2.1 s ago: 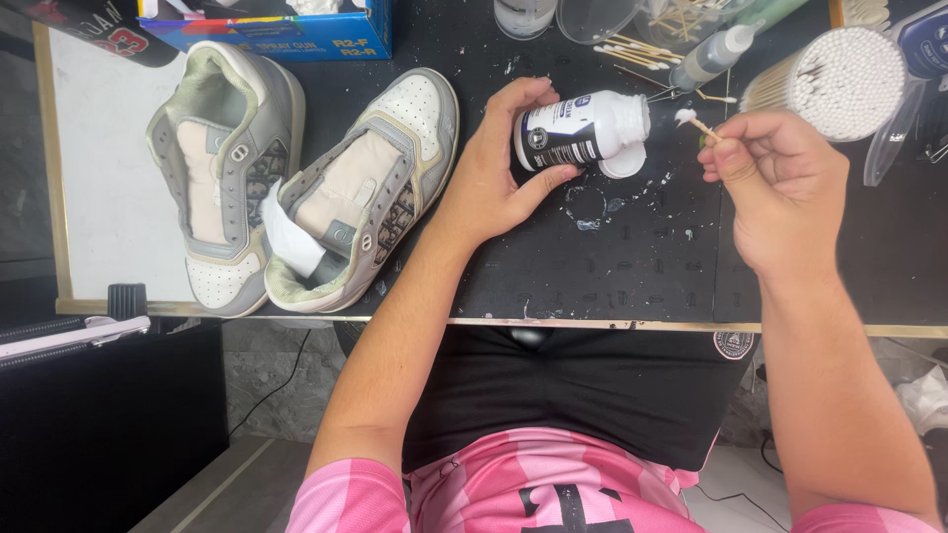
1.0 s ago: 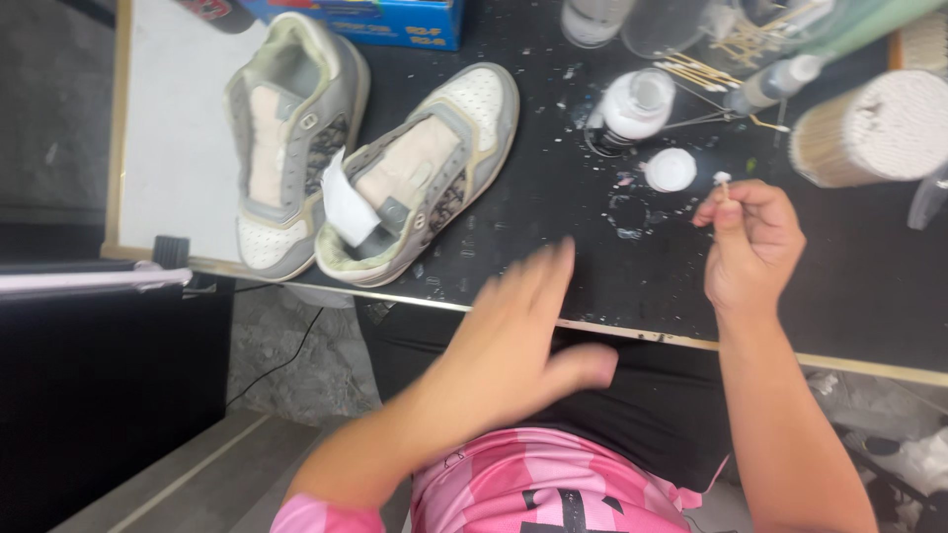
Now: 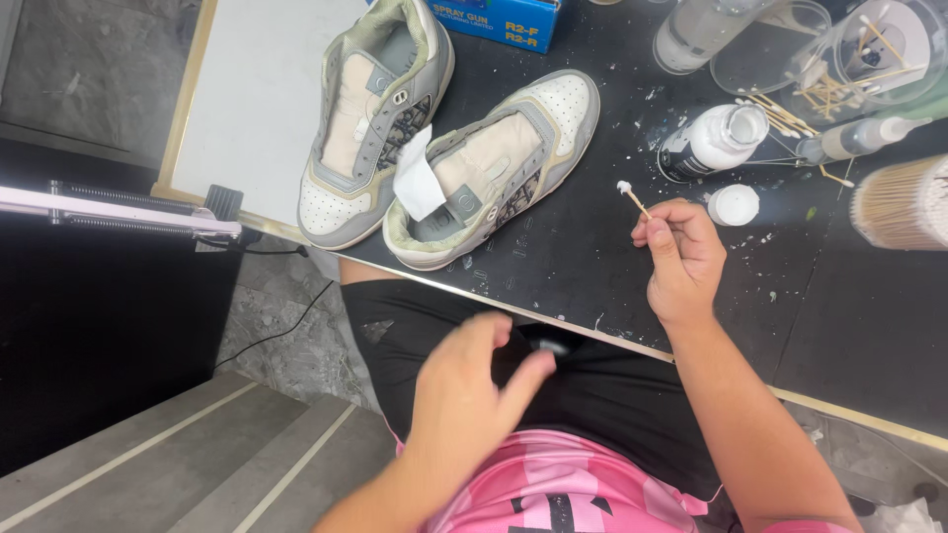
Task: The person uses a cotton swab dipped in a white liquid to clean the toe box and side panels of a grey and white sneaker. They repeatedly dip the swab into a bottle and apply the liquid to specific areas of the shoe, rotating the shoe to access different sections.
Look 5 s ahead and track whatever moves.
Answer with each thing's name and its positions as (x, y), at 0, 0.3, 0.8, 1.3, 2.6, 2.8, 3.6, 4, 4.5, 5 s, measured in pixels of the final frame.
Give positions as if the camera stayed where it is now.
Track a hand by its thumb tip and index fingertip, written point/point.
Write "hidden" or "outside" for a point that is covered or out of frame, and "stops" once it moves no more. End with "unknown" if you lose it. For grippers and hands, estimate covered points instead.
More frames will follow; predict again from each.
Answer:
grey and white sneaker: (493, 172) (493, 172) (524, 147) (567, 204) (519, 197) (518, 201) (512, 221) stops
wooden cotton swab: (637, 201) (646, 208) (748, 231) (801, 218) (758, 250) (739, 243) (689, 244) (686, 244) (692, 248) (692, 252)
left hand: (550, 361)/(505, 323) (542, 216)/(505, 150) (509, 207)/(453, 186) (554, 278)/(514, 244) (481, 213)/(478, 163) (495, 224)/(481, 182) (490, 230)/(475, 206) stops
right hand: (653, 224)/(649, 221) (662, 226)/(656, 223) (758, 244)/(741, 234) (781, 241)/(755, 249) (796, 257)/(777, 255) (790, 242)/(780, 248) (726, 227)/(730, 226) (721, 225)/(728, 226) (727, 227)/(737, 225) (730, 226)/(740, 227)

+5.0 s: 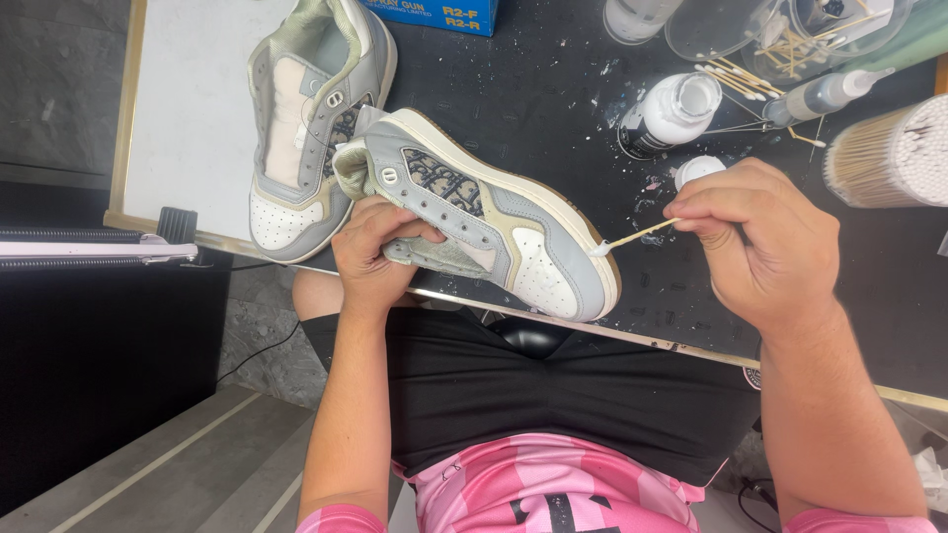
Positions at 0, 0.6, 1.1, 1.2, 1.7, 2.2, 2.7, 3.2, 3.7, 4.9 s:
grey and white sneaker: (474, 216) (475, 215) (475, 215) (476, 215) (480, 206) (498, 186) (506, 180) (513, 178) stops
wooden cotton swab: (640, 234) (649, 242) (646, 247) (651, 250) (661, 236) (694, 213) (672, 232) (654, 230) (659, 232) (666, 235)
left hand: (442, 226)/(421, 205) (442, 226)/(420, 205) (443, 227)/(422, 203) (443, 226)/(422, 204) (444, 221)/(427, 199) (451, 229)/(461, 190) (463, 239)/(467, 182) (481, 250)/(473, 181) (479, 249)/(469, 183) (485, 243)/(475, 177)
right hand: (677, 203)/(687, 203) (693, 206)/(701, 211) (688, 212)/(697, 217) (686, 211)/(697, 213) (701, 207)/(715, 206) (721, 225)/(735, 219) (680, 258)/(699, 258) (668, 253)/(672, 236) (675, 252)/(679, 240) (686, 242)/(691, 231)

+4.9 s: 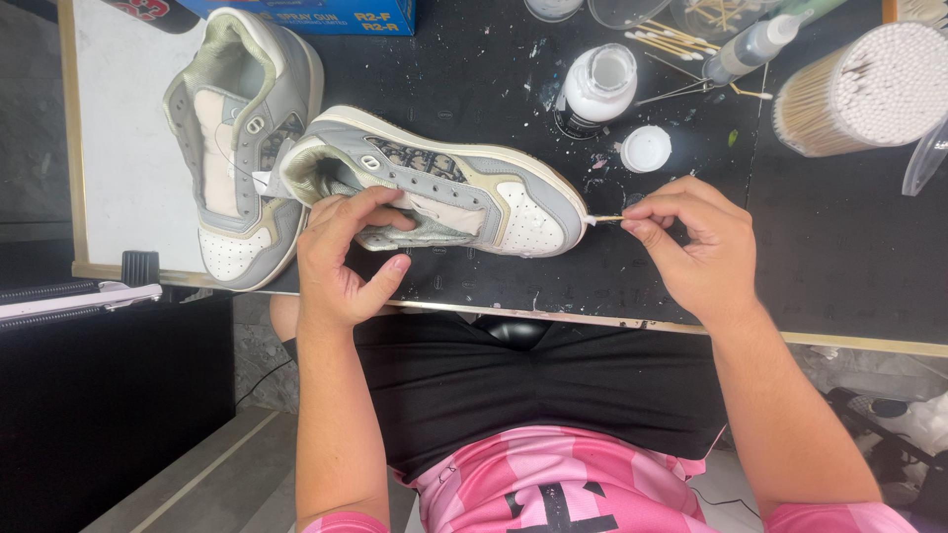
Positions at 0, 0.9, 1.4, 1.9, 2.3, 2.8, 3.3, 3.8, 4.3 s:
wooden cotton swab: (609, 219) (613, 218) (603, 220) (602, 219) (608, 211) (609, 212) (677, 160) (681, 87) (675, 86)
left hand: (413, 256)/(392, 192) (416, 254)/(393, 192) (418, 257)/(394, 191) (418, 256)/(395, 189) (417, 256)/(397, 188) (417, 254)/(397, 191) (415, 233)/(396, 185) (552, 153)/outside (583, 128)/outside
right hand: (630, 223)/(631, 212) (623, 232)/(632, 207) (610, 218)/(616, 208) (613, 213)/(617, 209) (628, 198)/(628, 195) (627, 200)/(628, 195) (685, 169)/(697, 161) (743, 118)/(742, 105) (755, 96)/(726, 86)

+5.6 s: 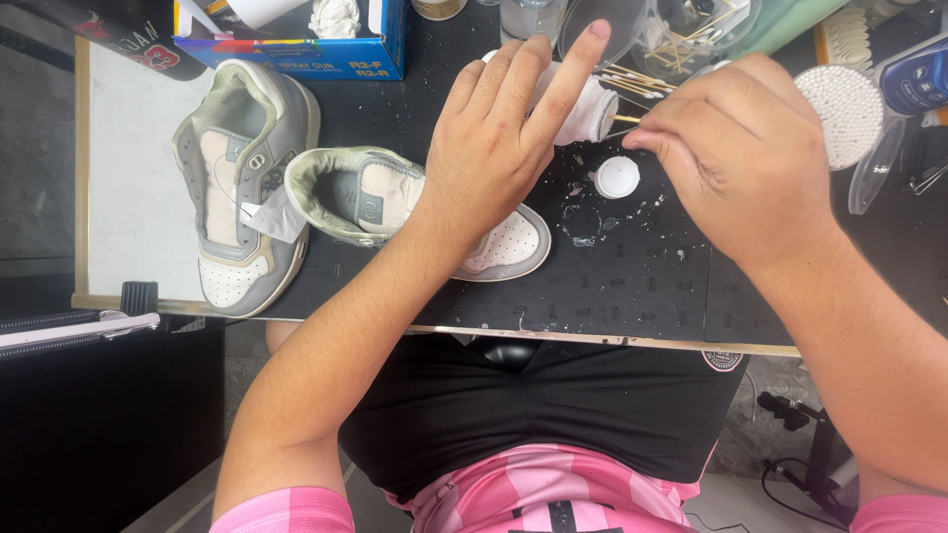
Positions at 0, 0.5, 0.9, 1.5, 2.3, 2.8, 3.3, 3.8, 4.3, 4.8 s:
wooden cotton swab: (627, 120) (618, 122) (619, 121) (634, 112) (625, 122) (661, 121) (671, 142) (635, 194) (636, 198) (589, 203)
left hand: (535, 104)/(585, 38) (529, 103)/(585, 39) (541, 106)/(586, 41) (532, 116)/(572, 34) (563, 140)/(540, 11) (574, 153)/(514, 26) (589, 158)/(487, 28) (410, 284)/(385, 233) (391, 244)/(378, 231) (374, 239)/(359, 235)
right hand: (642, 136)/(659, 132) (639, 141)/(633, 131) (644, 131)/(635, 122) (665, 115)/(670, 114) (670, 141)/(668, 126) (689, 150)/(688, 114) (689, 170)/(683, 147) (651, 216)/(649, 202) (643, 215)/(649, 207) (606, 213)/(613, 199)

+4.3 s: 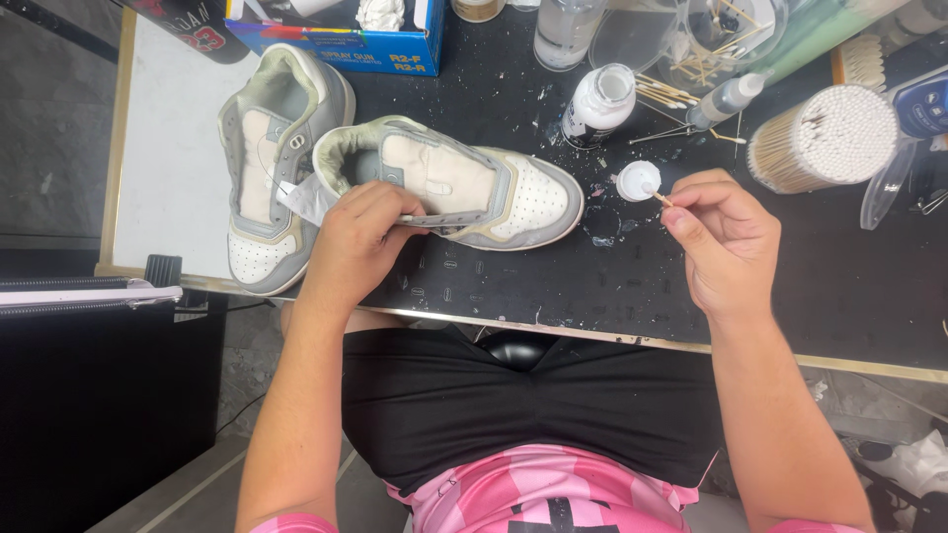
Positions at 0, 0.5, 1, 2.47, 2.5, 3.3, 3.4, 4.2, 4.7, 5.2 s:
grey and white sneaker: (447, 188) (440, 185) (439, 183) (440, 178) (440, 178) (440, 173) stops
wooden cotton swab: (661, 198) (616, 201) (597, 199) (589, 211) (588, 211) (587, 207) (591, 203) (591, 192) (586, 202) (584, 201)
left hand: (422, 229)/(413, 214) (405, 223)/(393, 218) (404, 224)/(389, 219) (407, 217)/(393, 212) stops
right hand: (667, 215)/(673, 208) (631, 211)/(639, 198) (614, 209)/(621, 199) (606, 218)/(611, 206) (605, 219)/(611, 206) (601, 209)/(611, 198) (604, 205)/(615, 195) (605, 200)/(614, 192) (600, 204)/(610, 193) (599, 203)/(606, 195)

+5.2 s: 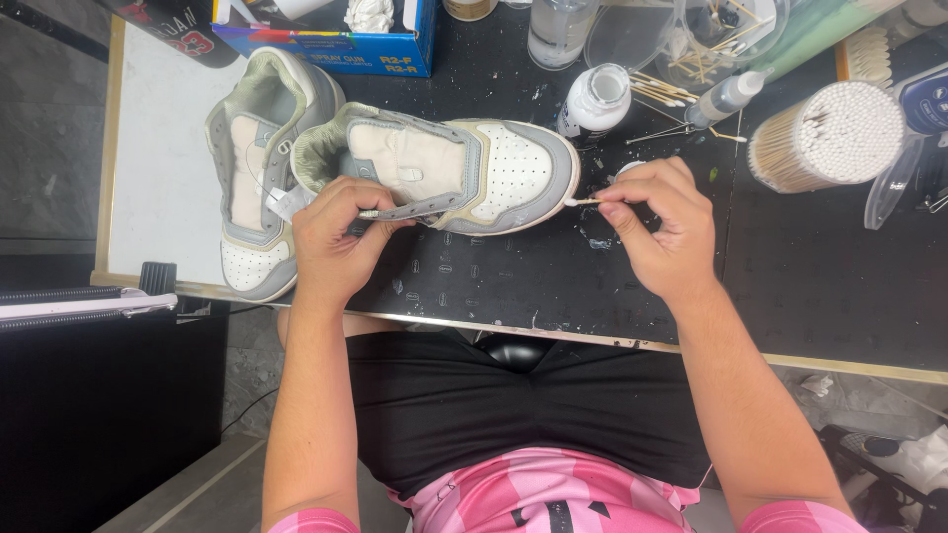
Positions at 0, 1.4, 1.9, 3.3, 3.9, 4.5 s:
grey and white sneaker: (437, 170) (438, 168) (432, 176) (434, 209) (435, 202) (405, 219)
wooden cotton swab: (585, 201) (573, 213) (573, 221) (585, 213) (649, 197) (519, 226)
left hand: (408, 213)/(392, 211) (409, 212)/(390, 209) (401, 216)/(386, 217) (397, 250)/(392, 255) (398, 236)/(396, 227) (290, 202)/(208, 160)
right hand: (601, 203)/(608, 195) (588, 214)/(592, 207) (596, 219)/(598, 211) (598, 205)/(599, 199) (658, 203)/(656, 203) (530, 218)/(524, 219)

